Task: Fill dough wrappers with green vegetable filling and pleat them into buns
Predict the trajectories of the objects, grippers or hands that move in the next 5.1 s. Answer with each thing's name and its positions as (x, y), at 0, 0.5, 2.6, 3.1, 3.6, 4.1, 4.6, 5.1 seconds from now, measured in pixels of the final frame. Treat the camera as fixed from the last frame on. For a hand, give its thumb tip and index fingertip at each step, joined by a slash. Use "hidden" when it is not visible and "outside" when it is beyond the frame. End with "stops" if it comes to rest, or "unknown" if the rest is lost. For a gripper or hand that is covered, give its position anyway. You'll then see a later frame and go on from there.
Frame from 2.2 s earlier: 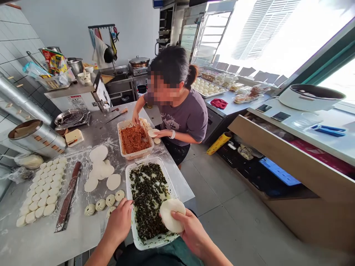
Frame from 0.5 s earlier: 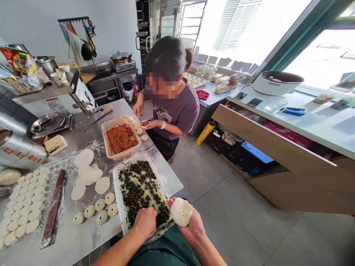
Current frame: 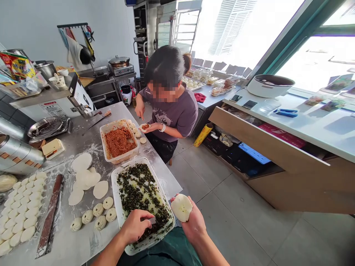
round dough wrapper: (181, 208) (157, 198) (176, 208) (161, 199) (159, 201) (160, 200) (159, 203) (164, 209)
small metal filling spatula: (150, 221) (149, 205) (150, 215) (152, 196) (154, 200) (155, 201) (152, 199) (142, 204)
left hand: (150, 221)/(155, 220) (141, 218)/(153, 205) (148, 216)/(154, 210) (142, 215)/(150, 200) (143, 215)/(152, 201) (144, 215)/(152, 203) (140, 217)/(149, 203) (131, 216)/(137, 204)
right hand: (185, 195)/(178, 196) (164, 186)/(156, 185) (178, 196)/(174, 195) (167, 187)/(161, 185) (165, 187)/(158, 185) (166, 187)/(159, 185) (163, 188)/(156, 186) (169, 193)/(160, 190)

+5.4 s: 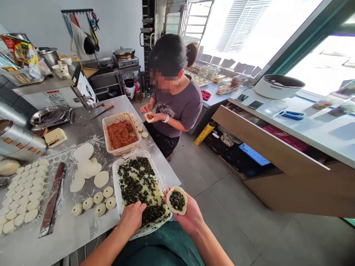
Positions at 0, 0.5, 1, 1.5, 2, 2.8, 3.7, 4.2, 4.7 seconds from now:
round dough wrapper: (177, 200) (183, 207) (173, 199) (163, 192) (159, 194) (164, 198) (170, 204) (175, 205) (166, 200)
small metal filling spatula: (148, 205) (151, 216) (152, 205) (158, 189) (154, 203) (130, 201) (146, 209) (147, 205) (147, 201)
left hand: (139, 210)/(146, 209) (148, 218)/(155, 217) (148, 207)/(154, 202) (145, 204)/(154, 192) (144, 203)/(150, 203) (133, 202)/(137, 197) (139, 211)/(141, 213) (144, 220)/(147, 224) (142, 202)/(148, 196)
right hand: (177, 191)/(172, 187) (183, 196)/(178, 193) unknown

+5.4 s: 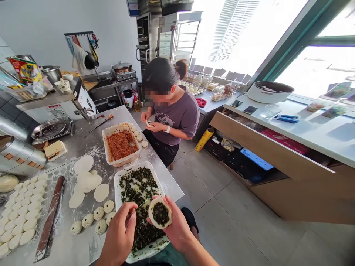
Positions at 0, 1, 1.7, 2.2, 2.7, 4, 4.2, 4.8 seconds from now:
round dough wrapper: (160, 213) (156, 223) (154, 226) (156, 221) (156, 223) (155, 220) stops
small metal filling spatula: (141, 205) (154, 229) (157, 235) (155, 226) (156, 229) (158, 229) (158, 232) (158, 227)
left hand: (136, 212)/(140, 205) (148, 216)/(153, 214) (149, 222)/(156, 218) (146, 214)/(153, 207) (147, 216)/(153, 214) (148, 219)/(155, 214) (148, 221)/(155, 212) (147, 218)/(155, 209)
right hand: (166, 195)/(156, 197) (154, 215)/(152, 217) (152, 225)/(153, 227) (155, 213)/(149, 209) (151, 214)/(148, 216) (151, 219)/(149, 219) (151, 222)/(149, 220) (152, 212)/(149, 215)

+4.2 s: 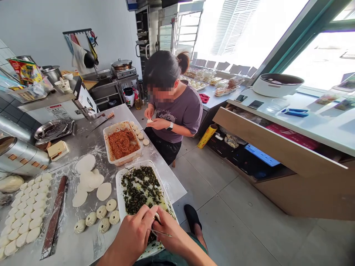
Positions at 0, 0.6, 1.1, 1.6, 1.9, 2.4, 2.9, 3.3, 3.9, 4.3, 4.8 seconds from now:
small metal filling spatula: (160, 233) (159, 228) (160, 235) (157, 231) (159, 234) (159, 235) (161, 234) (158, 232) (156, 233) (154, 238) (152, 246)
left hand: (149, 221)/(156, 212) (148, 218)/(156, 209) (149, 221)/(156, 214) (147, 216)/(155, 209) (148, 218)/(155, 211) (148, 220)/(156, 208) (149, 221)/(157, 209) (147, 220)/(156, 210) (145, 222)/(154, 209) (141, 222)/(151, 213) (137, 227)/(151, 215)
right hand: (152, 222)/(150, 220) (153, 213)/(150, 215) (152, 219)/(152, 221) (155, 211)/(149, 209) (152, 217)/(148, 213) unknown

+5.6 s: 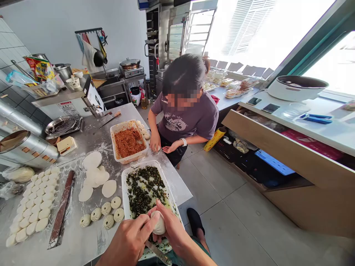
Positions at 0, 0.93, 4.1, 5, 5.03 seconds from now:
round dough wrapper: (158, 222) (139, 227) hidden hidden hidden
small metal filling spatula: (159, 253) (140, 258) hidden (138, 217) (138, 218)
round dough wrapper: (109, 188) (109, 188) (162, 217) (151, 219) (150, 220)
left hand: (142, 230)/(156, 219) (127, 239)/(138, 227) unknown
right hand: (158, 200)/(150, 215) (135, 206)/(131, 225) (160, 220)/(158, 216) (150, 225)/(147, 210) (148, 227)/(145, 212)

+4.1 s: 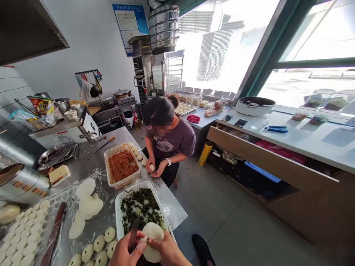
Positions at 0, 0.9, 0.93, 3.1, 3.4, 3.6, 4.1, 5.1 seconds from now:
small metal filling spatula: hidden (127, 241) (127, 243) hidden hidden (134, 253) (142, 236) (131, 235)
round dough wrapper: (152, 241) (134, 246) (132, 248) (166, 244) (160, 239) (157, 236) (145, 227) (159, 231)
right hand: (147, 241)/(147, 239) (137, 247)/(136, 232) (136, 248)/(134, 234) (171, 233)/(164, 233) unknown

